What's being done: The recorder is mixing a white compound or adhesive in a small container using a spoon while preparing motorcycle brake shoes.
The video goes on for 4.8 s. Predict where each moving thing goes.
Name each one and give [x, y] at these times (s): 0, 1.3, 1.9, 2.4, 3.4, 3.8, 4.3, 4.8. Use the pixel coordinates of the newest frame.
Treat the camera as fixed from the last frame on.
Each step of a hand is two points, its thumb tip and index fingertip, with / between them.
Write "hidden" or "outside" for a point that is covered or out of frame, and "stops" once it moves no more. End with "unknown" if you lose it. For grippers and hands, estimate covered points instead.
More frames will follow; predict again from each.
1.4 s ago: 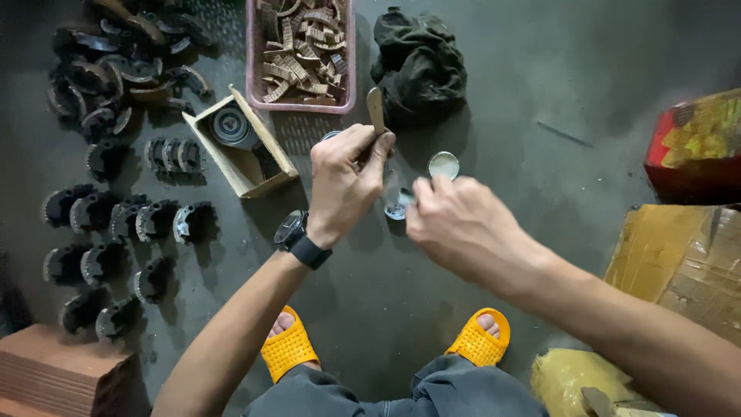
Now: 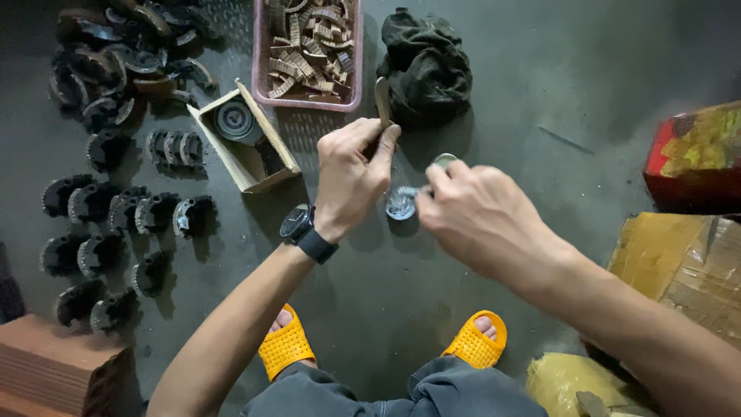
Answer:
metal spoon: [388, 137] [380, 139] [384, 138] [385, 139] [324, 166] [321, 172] [314, 189] hidden
thin metal stirring stick: [417, 192] [428, 185] [421, 201] [435, 205] [458, 211] [413, 208] [422, 229] [422, 229]
small adhesive tin: [352, 143] [352, 143] [352, 143] [352, 143] [352, 143] [352, 143] [352, 143] [338, 149]
round tin lid with red label: [446, 164] [446, 164] [446, 164] [446, 164] [446, 164] [446, 164] [449, 169] [339, 144]
left hand: [397, 129]/[380, 147] [383, 129]/[382, 143] [390, 125]/[386, 136] [390, 127]/[385, 134] [289, 158]/[308, 153] [288, 165]/[308, 162] [298, 169]/[320, 173] [328, 156]/[332, 159]
right hand: [440, 214]/[444, 207] [459, 202]/[454, 194] [451, 217]/[456, 211] [444, 213]/[447, 207] [466, 217]/[464, 206] [414, 216]/[413, 206] [449, 177]/[448, 142] [354, 164]/[362, 141]

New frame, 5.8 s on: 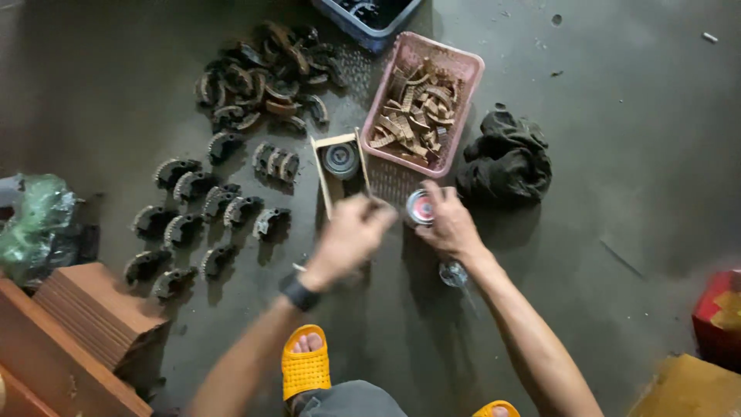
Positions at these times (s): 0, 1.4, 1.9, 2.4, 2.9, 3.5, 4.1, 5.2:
metal spoon: hidden [610, 234] [584, 281] [545, 260] [504, 237] [489, 248] [508, 267] [623, 234]
small adhesive tin: [421, 208] [348, 215] stops
round tin lid with red label: [423, 207] [348, 214] stops
dark crumpled rag: [506, 159] [506, 159] [515, 171] [485, 188] [489, 190] [483, 184] [488, 189] [494, 179]
left hand: [390, 210]/[386, 207] [504, 247]/[548, 216] [509, 175]/[498, 174] [456, 209]/[451, 223] [463, 218]/[461, 205] [475, 213]/[480, 205] [488, 213]/[485, 204] [481, 190]/[475, 196]
right hand: [419, 232]/[418, 187] [596, 235]/[578, 232] [575, 293]/[554, 286] [538, 273]/[530, 266] [503, 246]/[495, 246] [487, 248]/[479, 256] [511, 284]/[509, 293] [621, 247]/[609, 249]

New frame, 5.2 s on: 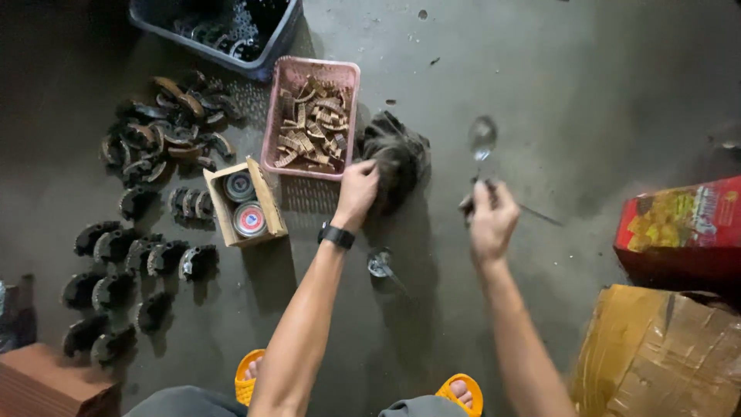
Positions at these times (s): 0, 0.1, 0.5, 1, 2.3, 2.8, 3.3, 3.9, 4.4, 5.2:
metal spoon: [478, 174] [464, 190] [394, 212] [414, 207] [410, 225] [405, 222] [384, 249] [401, 226] [426, 205] [449, 228]
dark crumpled rag: [394, 156] [393, 153] [388, 161] [383, 163] [375, 166] [387, 165] [374, 163] [377, 164] [387, 163] [393, 164]
left hand: [373, 169]/[374, 176] [390, 161]/[392, 165] [384, 182]/[386, 176] [385, 178]/[390, 178] [400, 181]/[392, 175] [361, 169]/[370, 189] [359, 170]/[356, 168] [389, 184]/[391, 177] [398, 190]/[401, 192] [413, 196]/[419, 189]
right hand: [479, 186]/[472, 191] [464, 204]/[457, 203] [395, 216]/[393, 215] [415, 219]/[411, 221] [405, 224]/[403, 223] [405, 232]/[400, 234] [390, 253]/[392, 257] [403, 232]/[401, 239] [428, 215]/[421, 218] [455, 241]/[457, 243]

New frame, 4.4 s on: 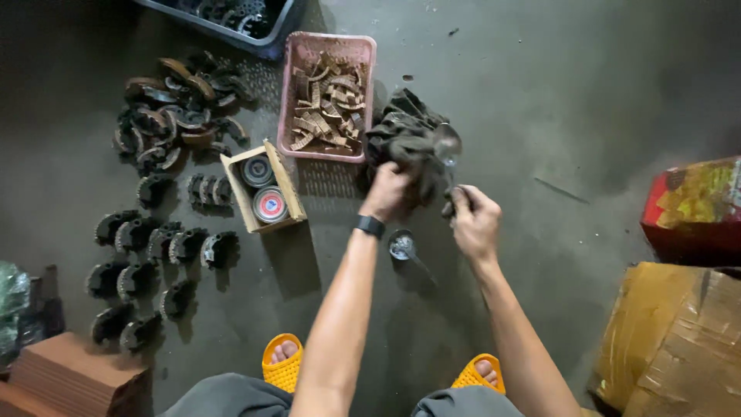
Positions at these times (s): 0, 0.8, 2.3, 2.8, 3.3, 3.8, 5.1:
metal spoon: [452, 182] [474, 206] [462, 190] [446, 193] [444, 203] [445, 197] hidden
dark crumpled rag: [406, 141] [415, 141] [411, 148] [413, 143] [416, 143] [410, 144] [385, 149]
small open cardboard box: [263, 186] [263, 186] [263, 186] [263, 186] [263, 186] [263, 186] [238, 188]
left hand: [418, 169]/[421, 171] [436, 173]/[441, 167] [393, 153]/[397, 148] [442, 161]/[428, 150] [406, 144]/[413, 142] [407, 147]/[406, 145] [251, 227]/[241, 211]
right hand: [454, 192]/[447, 196] [481, 218]/[482, 220] [469, 209]/[471, 199] [448, 203]/[449, 189] [450, 208]/[449, 194] [448, 207]/[448, 201] [241, 180]/[222, 161]

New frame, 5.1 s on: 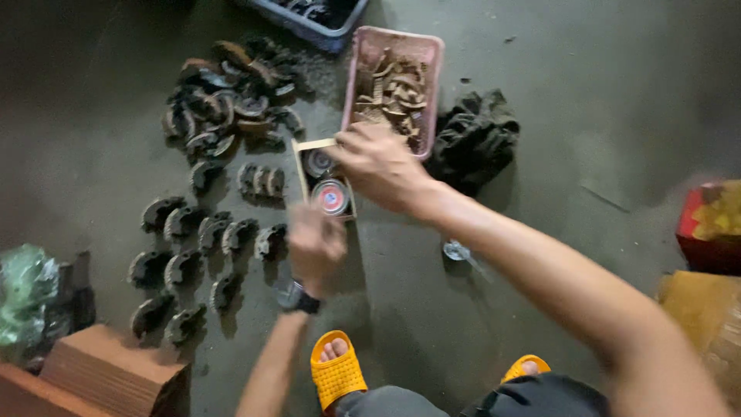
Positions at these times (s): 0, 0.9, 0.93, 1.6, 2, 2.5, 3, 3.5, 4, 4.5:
thin metal stirring stick: [472, 264] [466, 239] [463, 241] [465, 269] [469, 270] [464, 252] [476, 248] [466, 267] [476, 238] [470, 271]
small metal mixing cup: [456, 248] [454, 248] [453, 248] [441, 245] [444, 245] [452, 255] stops
small open cardboard box: [324, 178] [340, 185] stops
left hand: [330, 219]/[323, 202] [473, 286]/[466, 225] [472, 289]/[464, 224] [412, 215]/[451, 224] [418, 213]/[454, 221] [428, 219]/[466, 228] [431, 219]/[466, 227] [438, 220]/[473, 229] [430, 218]/[462, 224] [437, 222]/[468, 231]
right hand: [342, 170]/[326, 149] [501, 258]/[496, 243] [504, 260]/[497, 244] [510, 292]/[500, 273] [504, 296]/[500, 281] [492, 278]/[493, 262] [508, 279]/[506, 263] [499, 291]/[497, 281] [501, 266]/[504, 259] [490, 290]/[496, 285]

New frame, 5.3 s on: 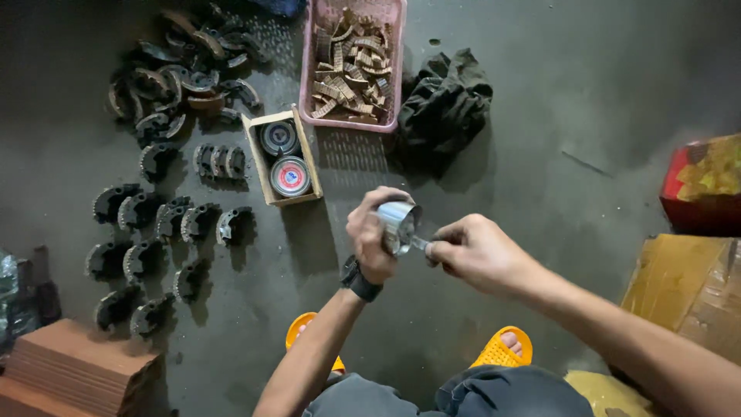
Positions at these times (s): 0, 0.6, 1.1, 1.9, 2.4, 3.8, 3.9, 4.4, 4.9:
thin metal stirring stick: [423, 244] [417, 230] [419, 216] [412, 225] [430, 223] [408, 213] [413, 210] [415, 215] [392, 239]
small metal mixing cup: [398, 227] [400, 217] [406, 222] [400, 219] [396, 216] [395, 217] [391, 215] [388, 222] [382, 212]
left hand: [375, 209]/[402, 194] [369, 193]/[405, 193] [377, 192]/[414, 208] [373, 190]/[409, 194] [372, 204]/[399, 185] [365, 180]/[412, 183] [359, 183]/[408, 184] [361, 199]/[392, 199] [354, 185]/[392, 187]
right hand: [434, 243]/[436, 247] [452, 259]/[440, 230] [455, 227]/[455, 209] [443, 246]/[443, 228] [442, 223]/[449, 231] [433, 237]/[434, 224] [444, 233]/[441, 219] [430, 236]/[434, 233] [408, 252]/[418, 249]

